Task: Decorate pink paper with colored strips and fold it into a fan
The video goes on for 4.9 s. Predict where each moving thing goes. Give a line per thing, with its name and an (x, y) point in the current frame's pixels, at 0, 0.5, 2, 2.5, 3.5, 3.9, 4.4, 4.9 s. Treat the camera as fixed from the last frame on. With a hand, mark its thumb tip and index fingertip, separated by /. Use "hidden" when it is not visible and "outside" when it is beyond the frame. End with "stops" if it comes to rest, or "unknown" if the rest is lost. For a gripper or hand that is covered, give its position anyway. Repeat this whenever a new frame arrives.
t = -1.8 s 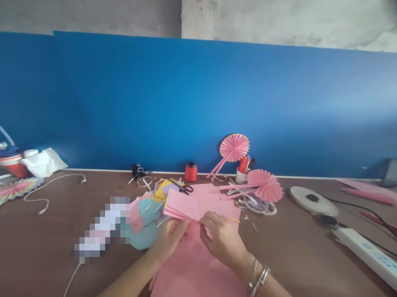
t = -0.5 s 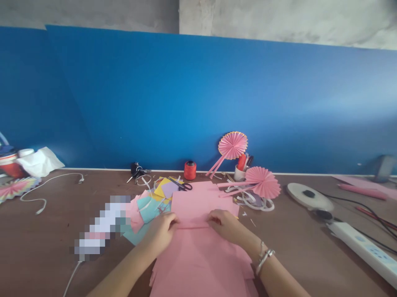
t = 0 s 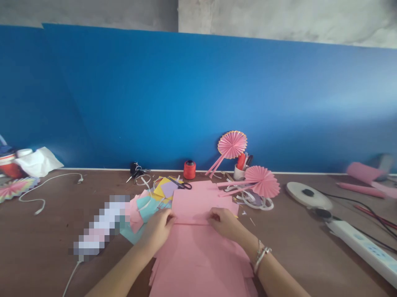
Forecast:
pink pleated paper with colored edge strips: (190, 209) (190, 209) (189, 210) (192, 207) (193, 197) (193, 198) (189, 200) (190, 212)
left hand: (173, 218)/(176, 220) (172, 220)/(174, 223) (176, 238)/(181, 236) (175, 226)/(182, 228) (189, 221)/(191, 215) (179, 213)/(181, 212) (185, 222)/(196, 213) (179, 229)/(183, 235)
right hand: (214, 221)/(211, 224) (213, 220)/(210, 223) (214, 235)/(207, 236) (212, 222)/(207, 223) (201, 218)/(204, 220) (201, 223)/(198, 220) (205, 223)/(193, 220) (214, 227)/(206, 228)

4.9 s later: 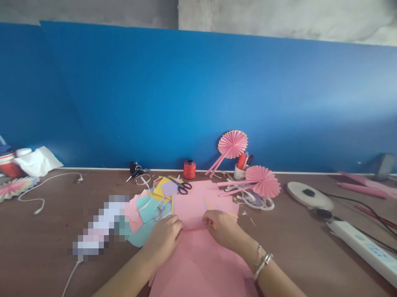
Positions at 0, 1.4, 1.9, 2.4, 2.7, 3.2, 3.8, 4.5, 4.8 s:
pink pleated paper with colored edge strips: (190, 212) (191, 212) (190, 212) (191, 211) (190, 212) (191, 212) (181, 204) (188, 215) (189, 217)
left hand: (179, 229)/(183, 234) (176, 223)/(176, 227) (175, 225)/(176, 227) (184, 234)/(190, 230) (185, 241)/(193, 229) (170, 240)/(176, 242) (182, 215)/(185, 226) (185, 230)/(189, 232) (177, 229)/(181, 236)
right hand: (214, 227)/(206, 228) (214, 221)/(212, 223) (213, 223)/(211, 222) (212, 229)/(204, 228) (206, 244)/(198, 234) (214, 231)/(208, 236) (199, 227)/(195, 230) (208, 229)/(205, 232) (215, 232)/(209, 232)

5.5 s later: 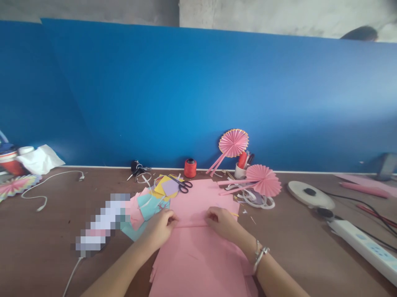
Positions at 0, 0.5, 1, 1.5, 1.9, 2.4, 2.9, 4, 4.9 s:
pink pleated paper with colored edge strips: (189, 214) (189, 215) (189, 215) (189, 214) (188, 213) (187, 199) (187, 203) (190, 215) (189, 215)
left hand: (174, 221)/(178, 222) (174, 223)/(178, 224) (173, 223)/(177, 225) (184, 233)/(189, 233) (167, 237)/(173, 239) (186, 218)/(189, 220) (178, 216)/(186, 203) (174, 221)/(179, 223) (173, 221)/(178, 222)
right hand: (211, 220)/(209, 224) (211, 221)/(208, 223) (212, 222)/(209, 224) (205, 231)/(199, 235) (209, 233)/(203, 236) (205, 217)/(200, 220) (201, 228)/(190, 220) (211, 222)/(208, 225) (209, 220)/(210, 224)

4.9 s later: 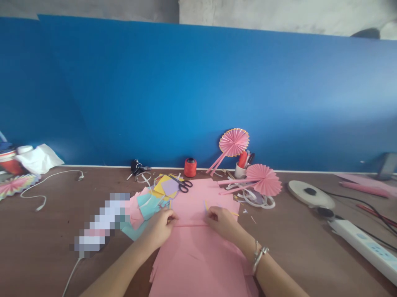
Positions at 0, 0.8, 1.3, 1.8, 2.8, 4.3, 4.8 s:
pink pleated paper with colored edge strips: (189, 214) (189, 215) (190, 214) (189, 215) (187, 205) (191, 214) (191, 214)
left hand: (173, 220)/(178, 221) (173, 222)/(177, 224) (181, 225)/(189, 223) (170, 235)/(176, 238) (178, 214)/(186, 201) (175, 216)/(179, 218) (175, 217)/(179, 219)
right hand: (209, 219)/(210, 224) (208, 220)/(211, 224) (209, 222)/(205, 221) (209, 232)/(203, 234) (202, 224)/(189, 218) (210, 215)/(207, 210) (210, 216)/(207, 213)

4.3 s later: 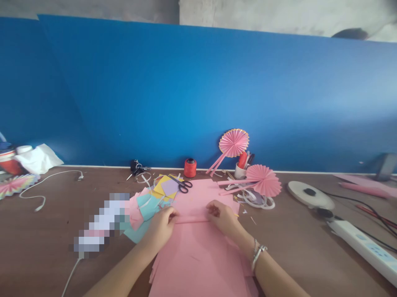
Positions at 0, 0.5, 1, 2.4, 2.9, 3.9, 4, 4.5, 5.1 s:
pink pleated paper with colored edge strips: (190, 214) (190, 215) (191, 215) (183, 202) (191, 234) (194, 219) (194, 219) stops
left hand: (175, 217)/(179, 219) (175, 218)/(179, 220) (175, 219)/(182, 221) (188, 214)/(186, 224) (187, 222)/(187, 232) (186, 227)/(189, 231) (182, 228)/(185, 234) (177, 225)/(182, 229) (175, 222)/(179, 226)
right hand: (210, 216)/(207, 211) (210, 216)/(207, 213) (211, 217)/(206, 214) (198, 221)/(192, 223) (210, 221)/(203, 211) (206, 225)/(205, 231) (209, 228)/(206, 233) (215, 225)/(205, 227) (213, 223)/(208, 224)

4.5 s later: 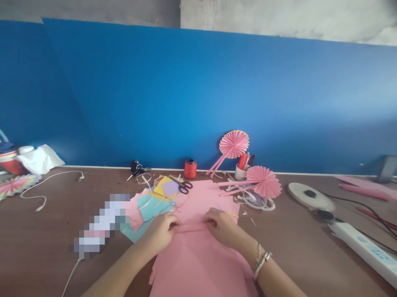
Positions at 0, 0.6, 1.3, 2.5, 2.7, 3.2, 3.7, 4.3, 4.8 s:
pink pleated paper with colored edge strips: (192, 221) (191, 220) (192, 219) (187, 209) (184, 205) (147, 199) (176, 233) (181, 208) (192, 216)
left hand: (177, 226)/(182, 230) (175, 223)/(179, 227) (181, 229)/(188, 230) (176, 218)/(182, 218) (183, 213)/(187, 216) (147, 199)/(146, 205) (179, 217)/(185, 215) (182, 217)/(188, 209) (187, 221)/(191, 219)
right hand: (215, 226)/(205, 228) (213, 224)/(208, 226) (212, 225)/(205, 225) (211, 217)/(204, 217) (207, 219)/(198, 216) (204, 220)/(196, 214) (207, 220)/(202, 198) (215, 214)/(207, 198) (204, 220)/(200, 224)

